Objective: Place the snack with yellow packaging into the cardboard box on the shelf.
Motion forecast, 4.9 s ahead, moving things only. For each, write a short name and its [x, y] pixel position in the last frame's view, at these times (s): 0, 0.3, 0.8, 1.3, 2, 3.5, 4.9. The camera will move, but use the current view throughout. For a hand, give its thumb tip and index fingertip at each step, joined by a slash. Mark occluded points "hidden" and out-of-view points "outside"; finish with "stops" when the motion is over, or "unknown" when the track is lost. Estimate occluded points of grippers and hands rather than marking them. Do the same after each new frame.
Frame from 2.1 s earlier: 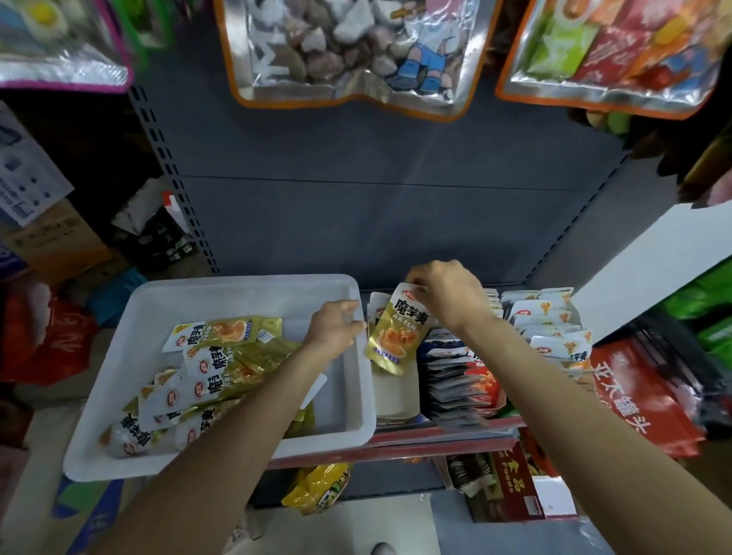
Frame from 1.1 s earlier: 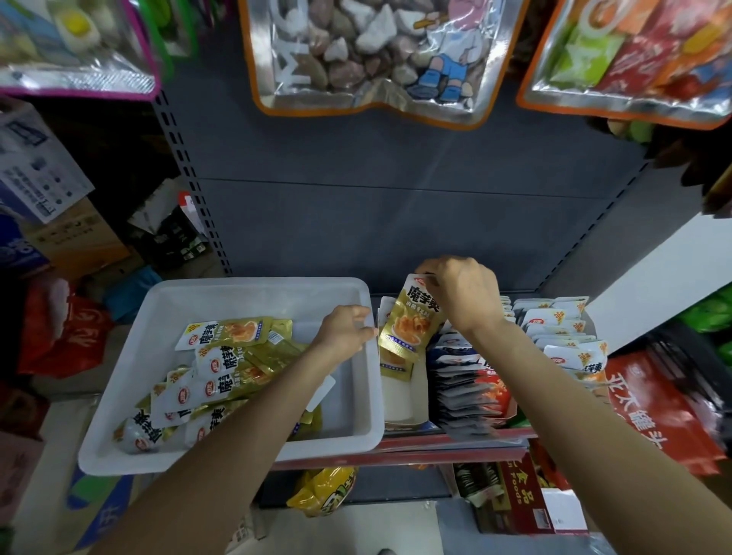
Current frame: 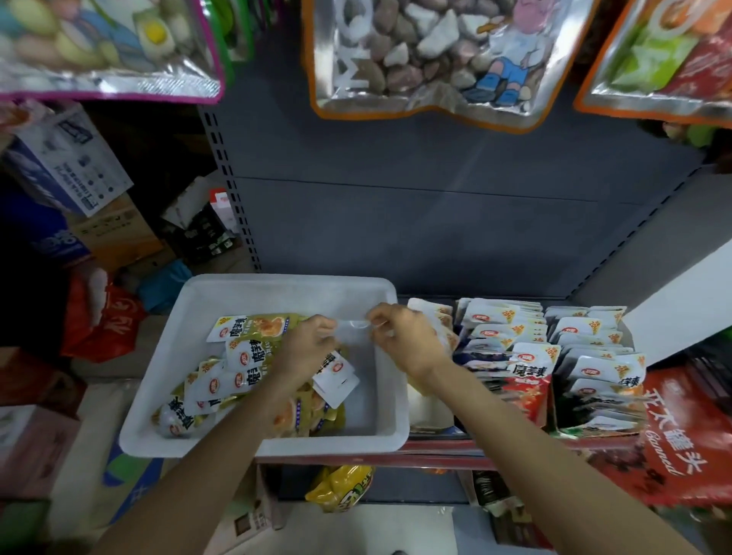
yellow snack packet: hidden hidden [280, 366] [342, 319] [435, 351] [431, 361] [431, 361]
yellow snack packet: hidden hidden hidden hidden hidden [259, 355] [430, 308]
left hand: [332, 337]/[335, 324] [267, 380]/[250, 337] [263, 379]/[246, 339] [309, 318]/[300, 324] [401, 353]/[386, 318] [238, 388]/[220, 361] [423, 315]/[413, 311]
right hand: [373, 330]/[367, 315] [310, 370]/[321, 327] [305, 354]/[303, 351] [371, 305]/[376, 298] [434, 306]/[431, 305] [267, 354]/[275, 314] [435, 283]/[430, 265]

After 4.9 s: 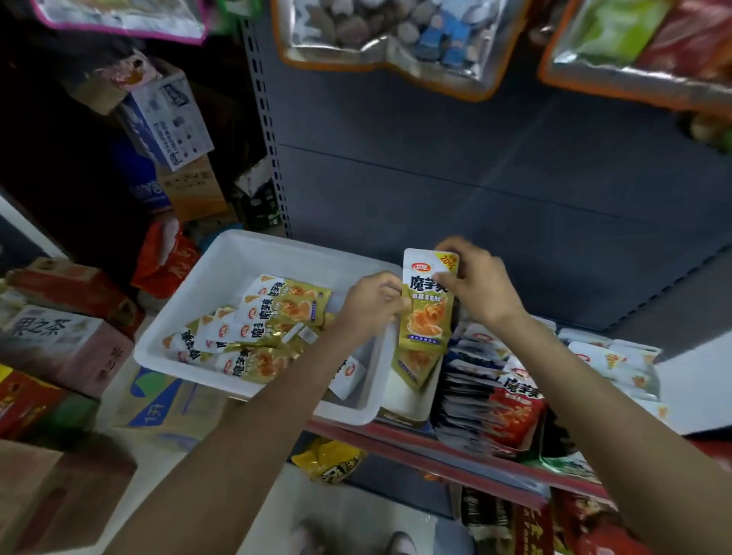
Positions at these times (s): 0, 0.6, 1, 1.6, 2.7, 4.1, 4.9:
yellow snack packet: [427, 298] [420, 352] [415, 348] [415, 348] [415, 348] hidden hidden
yellow snack packet: [286, 307] [286, 307] [285, 307] [283, 308] [386, 284] [422, 341] [422, 341]
yellow snack packet: [342, 373] [342, 373] [342, 373] [342, 373] [342, 373] [323, 354] [302, 300]
left hand: [415, 302]/[409, 296] [408, 300]/[411, 292] [307, 298]/[307, 289] [266, 316]/[259, 295] [366, 251]/[367, 225] [283, 333]/[269, 297] [274, 297]/[259, 261]
right hand: [436, 273]/[435, 255] [432, 303]/[428, 297] [347, 297]/[342, 281] [299, 337]/[303, 297] [399, 263]/[392, 222] [308, 347]/[324, 310] [309, 287]/[315, 273]

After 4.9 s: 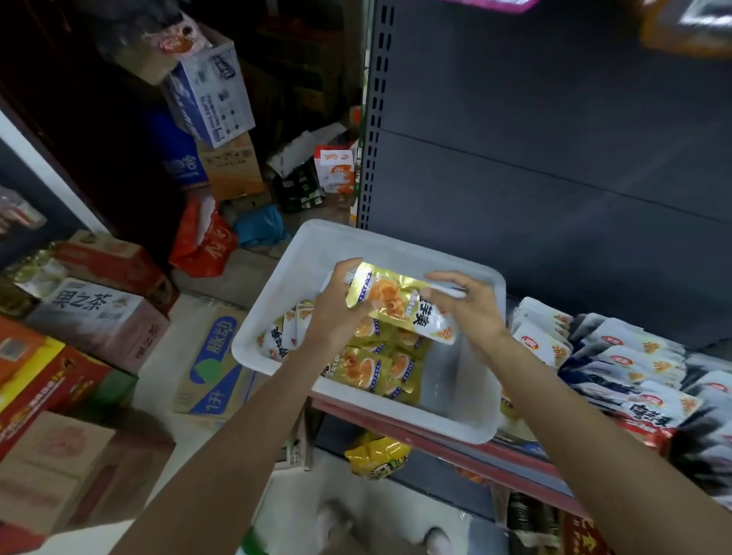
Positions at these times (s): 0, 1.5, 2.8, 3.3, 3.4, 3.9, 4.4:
yellow snack packet: [401, 302] [533, 391] [533, 391] [533, 391] [533, 391] [533, 391] hidden
yellow snack packet: hidden [390, 298] [376, 291] [501, 312] [542, 301] [536, 352] [517, 392]
left hand: [381, 299]/[366, 259] [450, 328]/[450, 314] [353, 293]/[331, 277] [485, 307]/[483, 258] [497, 318]/[488, 266] [507, 375]/[498, 317] [461, 332]/[458, 310]
right hand: [421, 291]/[424, 275] [524, 322]/[506, 301] [408, 298]/[413, 293] [509, 298]/[512, 249] [547, 296]/[561, 239] [563, 334]/[559, 307] [517, 321]/[506, 304]

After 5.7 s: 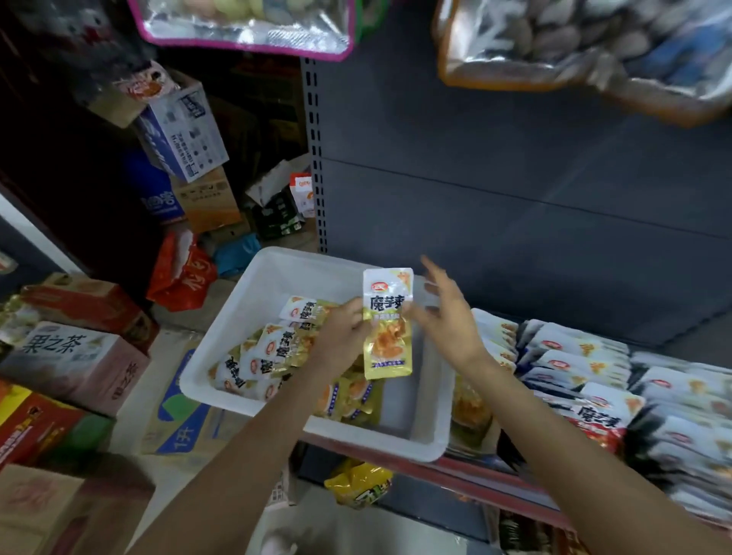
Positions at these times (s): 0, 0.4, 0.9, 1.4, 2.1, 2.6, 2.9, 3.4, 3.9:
yellow snack packet: [388, 323] [507, 343] [488, 398] [480, 401] [480, 401] [480, 401] [480, 401] [480, 401] hidden
yellow snack packet: hidden [318, 352] [318, 352] [318, 352] [306, 347] [339, 314] [399, 300] [492, 358] [483, 411]
left hand: [375, 319]/[382, 311] [484, 335]/[483, 324] [474, 347]/[483, 342] [472, 338]/[471, 324] [316, 374]/[309, 334] [328, 319]/[276, 298] [392, 303]/[380, 285] [480, 352]/[474, 330] [473, 370]/[480, 352]
right hand: [401, 300]/[413, 259] [525, 312]/[527, 313] [518, 332]/[521, 319] [513, 335]/[515, 324] [330, 361]/[343, 326] [374, 332]/[372, 326] [438, 322]/[435, 311] [519, 340]/[525, 318] [525, 359]/[527, 324]

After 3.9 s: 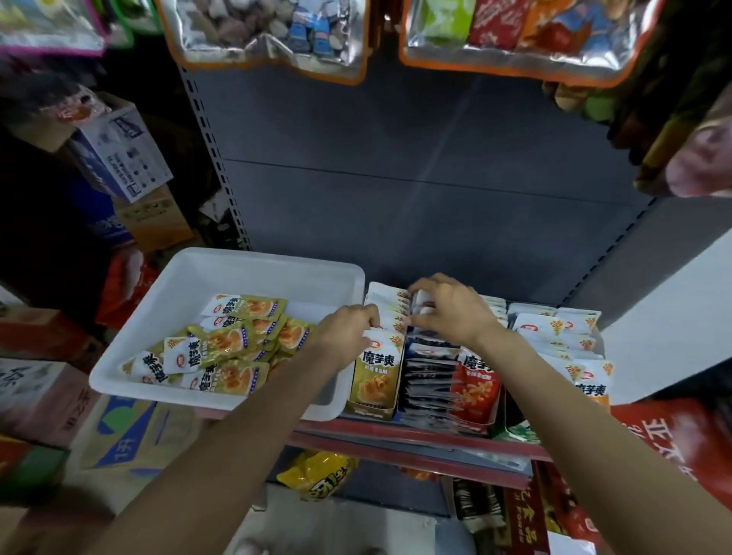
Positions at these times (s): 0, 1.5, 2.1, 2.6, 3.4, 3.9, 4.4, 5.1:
yellow snack packet: [244, 307] [265, 313] [349, 294] [405, 269] [383, 305] hidden hidden hidden
yellow snack packet: [207, 347] [207, 347] [207, 347] [207, 347] [207, 347] [207, 347] [209, 333] [325, 294]
left hand: [369, 337]/[375, 320] [229, 300]/[232, 305] [322, 294]/[326, 274] [362, 332]/[365, 309] [361, 328]/[363, 315] unknown
right hand: [404, 318]/[409, 289] [271, 304]/[272, 312] [351, 279]/[357, 232] [420, 263]/[425, 239] [392, 301]/[386, 299] [264, 340]/[264, 324] [252, 337]/[243, 327] [337, 275]/[330, 223]

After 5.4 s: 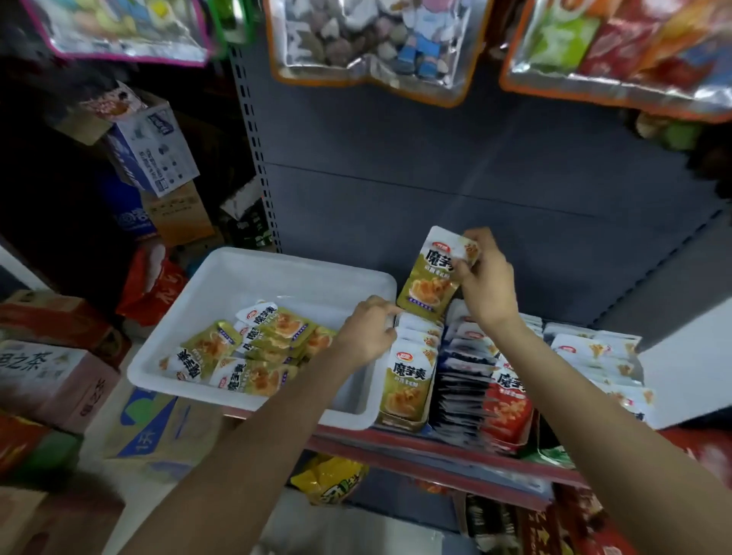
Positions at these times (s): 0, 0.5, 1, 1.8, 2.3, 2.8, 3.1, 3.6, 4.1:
yellow snack packet: [437, 272] [446, 281] [437, 294] [425, 307] hidden hidden hidden hidden hidden
yellow snack packet: [201, 351] [201, 351] [201, 351] [201, 351] [199, 343] [210, 331] [245, 305] [361, 293] [433, 283]
left hand: [391, 327]/[398, 311] [401, 345]/[403, 327] [404, 345]/[409, 327] [331, 326]/[337, 316] [227, 354]/[222, 319] [228, 328]/[226, 310] [232, 281]/[233, 283] [331, 307]/[330, 312] [407, 343]/[404, 316]
right hand: [459, 258]/[459, 238] [468, 264]/[468, 257] [453, 282]/[446, 272] [370, 317]/[355, 309] [269, 354]/[278, 323] [289, 347]/[284, 332] [271, 330]/[283, 303] [385, 273]/[386, 279] [450, 258]/[445, 258]

